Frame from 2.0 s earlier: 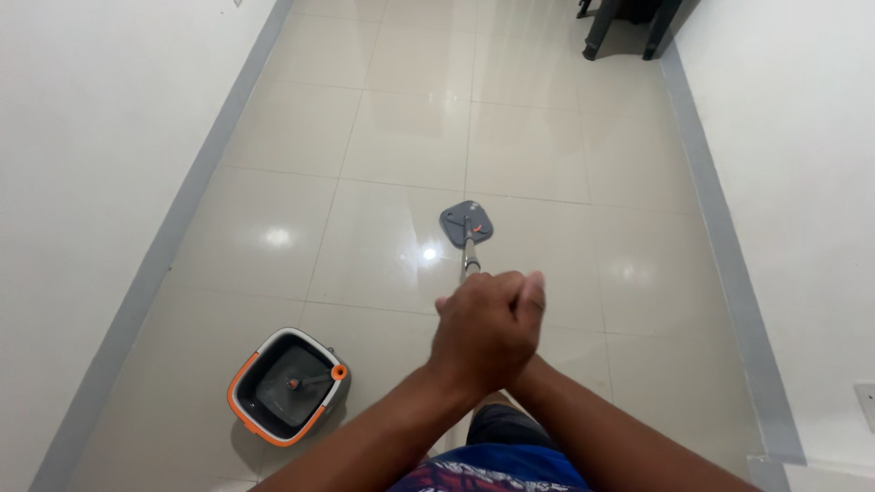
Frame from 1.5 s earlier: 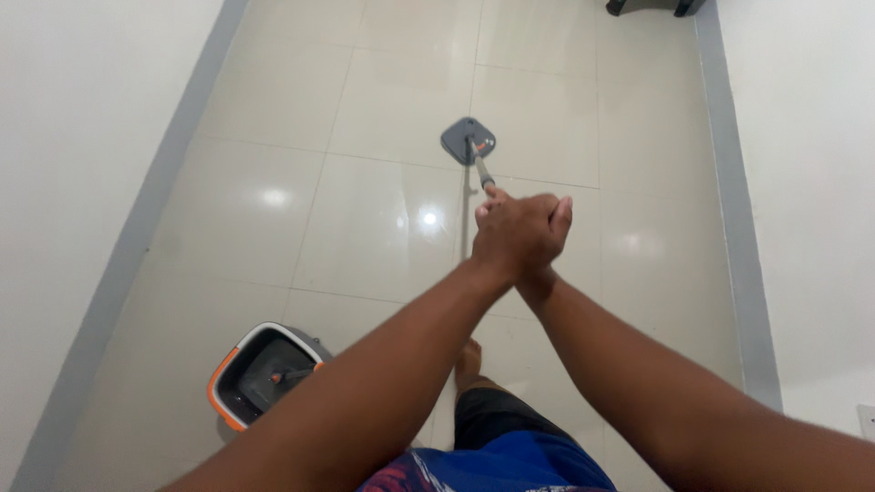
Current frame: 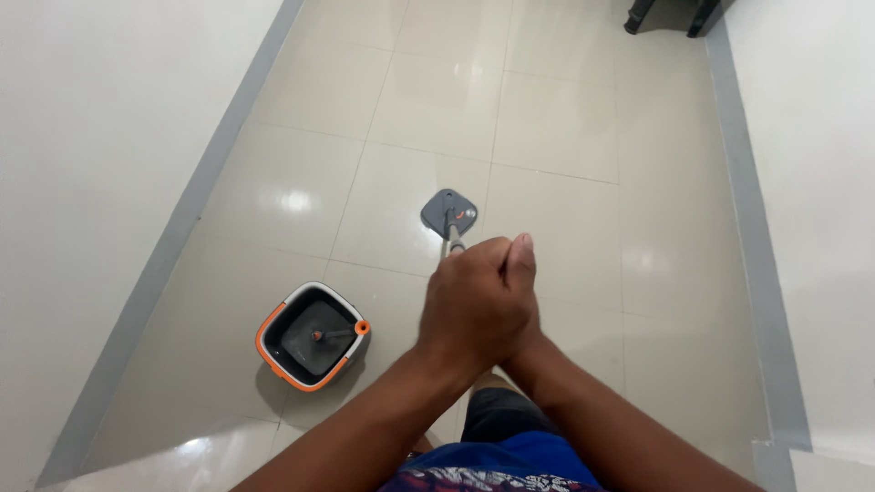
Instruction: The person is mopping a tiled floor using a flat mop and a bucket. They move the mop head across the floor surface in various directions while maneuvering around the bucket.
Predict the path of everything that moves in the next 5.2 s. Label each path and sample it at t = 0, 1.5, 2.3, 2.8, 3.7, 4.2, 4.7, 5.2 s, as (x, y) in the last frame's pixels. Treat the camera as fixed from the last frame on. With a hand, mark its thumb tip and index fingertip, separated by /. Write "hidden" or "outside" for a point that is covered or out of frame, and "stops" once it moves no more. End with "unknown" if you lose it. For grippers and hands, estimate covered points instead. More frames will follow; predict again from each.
gray flat mop: (451, 223) (423, 186) (423, 173) (405, 133) (425, 190) (417, 180) (405, 134) (425, 127)
left hand: (525, 234)/(509, 284) (457, 216)/(450, 252) (443, 200)/(436, 235) (431, 169)/(410, 158) (414, 268)/(381, 262) (502, 217)/(472, 249) (461, 185)/(449, 196) (441, 252)/(433, 251)
right hand: (492, 249)/(448, 263) (412, 275)/(427, 266) (410, 257)/(421, 238) (405, 197)/(406, 181) (380, 258)/(377, 245) (420, 234)/(429, 244) (407, 185)/(405, 182) (424, 225)/(424, 214)

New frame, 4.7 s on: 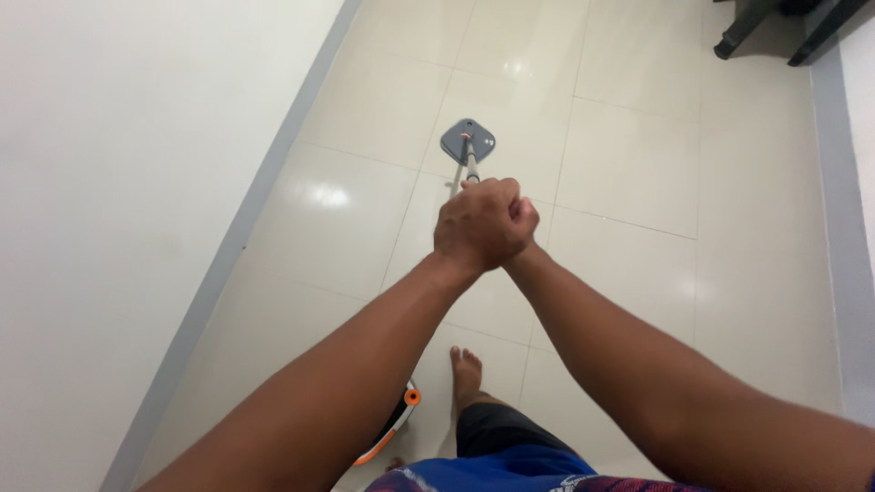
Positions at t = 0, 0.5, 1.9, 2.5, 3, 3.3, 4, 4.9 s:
gray flat mop: (469, 152) (487, 145) (524, 155) (512, 127) (522, 189) (508, 223) (512, 180) (514, 160)
left hand: (521, 205)/(508, 215) (493, 270)/(484, 268) (507, 238)/(502, 244) (474, 227)/(469, 218) (434, 329)/(446, 309) (445, 362)/(433, 340) (519, 233)/(510, 243) (558, 237)/(547, 223)
right hand: (464, 201)/(462, 198) (475, 241)/(476, 230) (502, 250)/(518, 219) (496, 243)/(513, 202) (446, 281)/(458, 243) (433, 291)/(447, 266) (489, 243)/(494, 209) (509, 206)/(508, 200)

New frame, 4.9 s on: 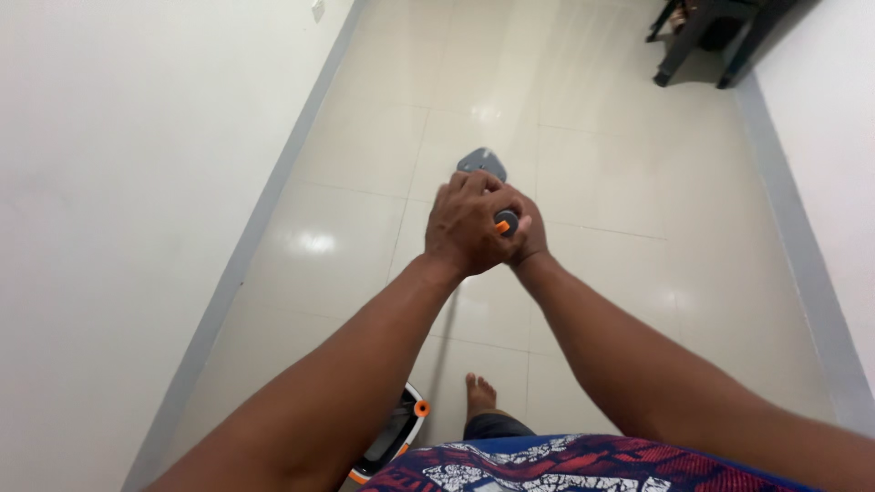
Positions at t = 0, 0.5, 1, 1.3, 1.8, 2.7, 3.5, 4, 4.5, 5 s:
gray flat mop: (481, 163) (486, 212) (486, 225) (487, 211) (456, 188) (489, 211) (482, 222) (463, 199) (465, 219) (472, 248)
left hand: (525, 224)/(514, 213) (593, 252)/(582, 248) (616, 277)/(591, 283) (588, 284)/(567, 287) (543, 205)/(534, 210) (617, 208)/(599, 222) (571, 268)/(556, 271) (546, 254)/(539, 256) (539, 259)/(531, 268) (550, 283)/(538, 302)
right hand: (481, 206)/(480, 202) (534, 229)/(510, 230) (542, 239)/(534, 255) (512, 238)/(515, 253) (488, 194)/(453, 216) (552, 201)/(522, 212) (510, 242)/(504, 250) (472, 251)/(445, 275) (486, 242)/(459, 262) (483, 279)/(469, 289)

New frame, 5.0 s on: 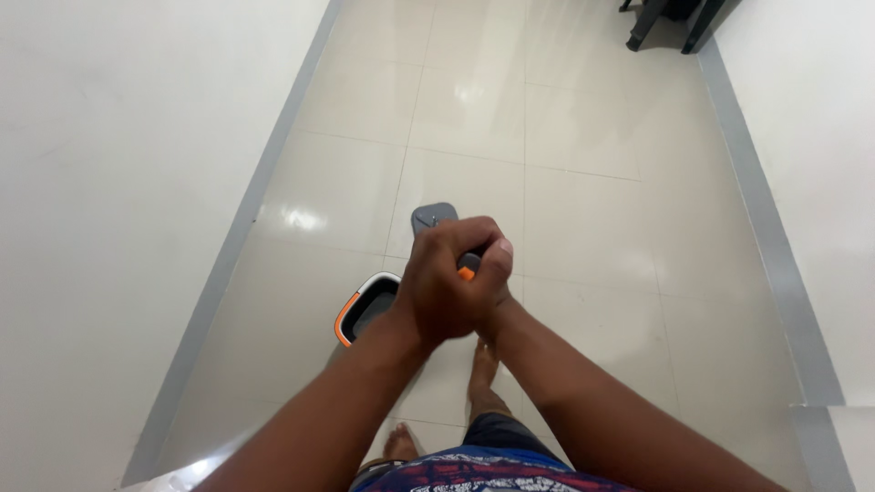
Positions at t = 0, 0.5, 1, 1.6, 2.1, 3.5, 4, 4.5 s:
gray flat mop: (433, 219) (434, 205) (410, 181) (408, 184) (409, 218) (391, 175) (400, 225) (396, 234)
left hand: (501, 245)/(492, 265) (492, 258)/(488, 262) (469, 220)/(468, 227) (458, 219)/(458, 226) (449, 261)/(452, 271) (432, 214)/(437, 218) (431, 287)/(440, 292) (452, 298)/(456, 299)
right hand: (450, 250)/(438, 261) (433, 249)/(438, 252) (416, 231)/(410, 253) (435, 210)/(408, 231) (429, 250)/(426, 261) (403, 217)/(399, 224) (413, 267)/(407, 272) (418, 286)/(410, 290)

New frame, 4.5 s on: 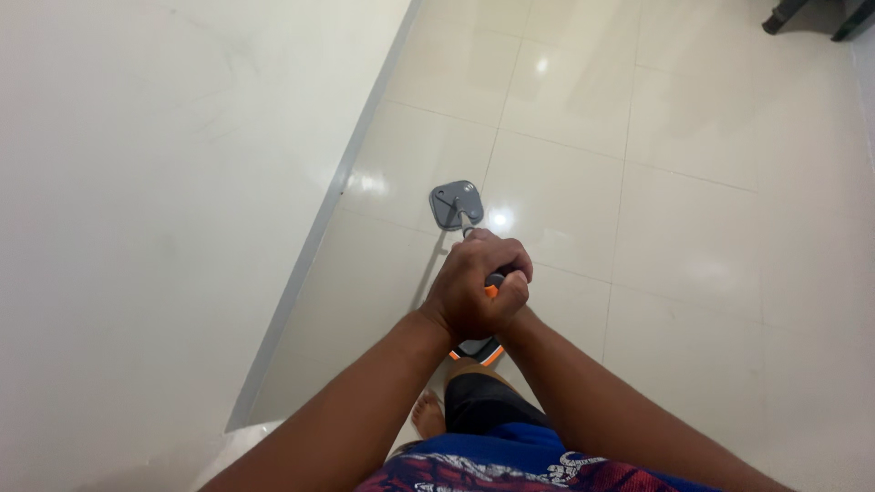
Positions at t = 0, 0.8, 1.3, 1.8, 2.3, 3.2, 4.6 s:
gray flat mop: (459, 212) (464, 150) (486, 142) (478, 188) (465, 215) (441, 211) (416, 193)
left hand: (514, 282)/(517, 284) (481, 220)/(492, 216) (496, 194)/(495, 181) (483, 248)/(482, 243) (505, 277)/(500, 280) (496, 284)/(485, 281) (465, 209)/(453, 224)
right hand: (473, 268)/(464, 270) (471, 193)/(463, 195) (484, 158)/(477, 162) (465, 221)/(465, 229) (469, 264)/(463, 267) (455, 252)/(455, 240) (463, 192)/(461, 184)

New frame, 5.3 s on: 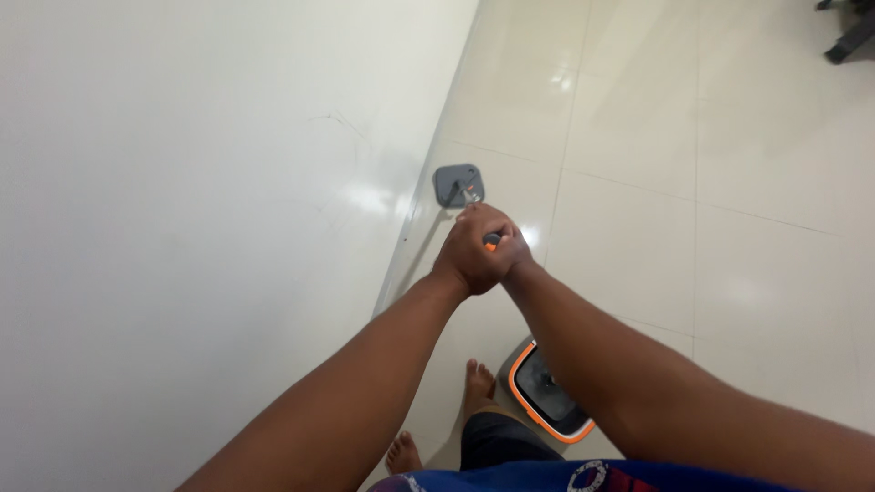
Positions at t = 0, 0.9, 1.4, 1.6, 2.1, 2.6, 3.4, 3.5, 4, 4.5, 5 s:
gray flat mop: (462, 190) (470, 182) (504, 212) (451, 216) (453, 209) (455, 190) (455, 216) (448, 228) (454, 229) (466, 167) (466, 154)
left hand: (509, 235)/(507, 235) (492, 252)/(496, 232) (520, 228)/(511, 223) (540, 211)/(524, 209) (514, 206)/(519, 210) (523, 213)/(498, 201) (564, 237)/(548, 253) (574, 228)/(555, 256) (578, 201)/(558, 230) (530, 192)/(514, 206) (491, 196)/(506, 188)
right hand: (483, 217)/(478, 204) (467, 233)/(465, 229) (479, 225)/(479, 215) (512, 200)/(493, 206) (495, 210)/(491, 201) (474, 223)/(479, 203) (482, 220)/(494, 237) (486, 221)/(491, 241) (500, 205)/(497, 223) (502, 181)/(489, 183) (469, 190)/(468, 184)

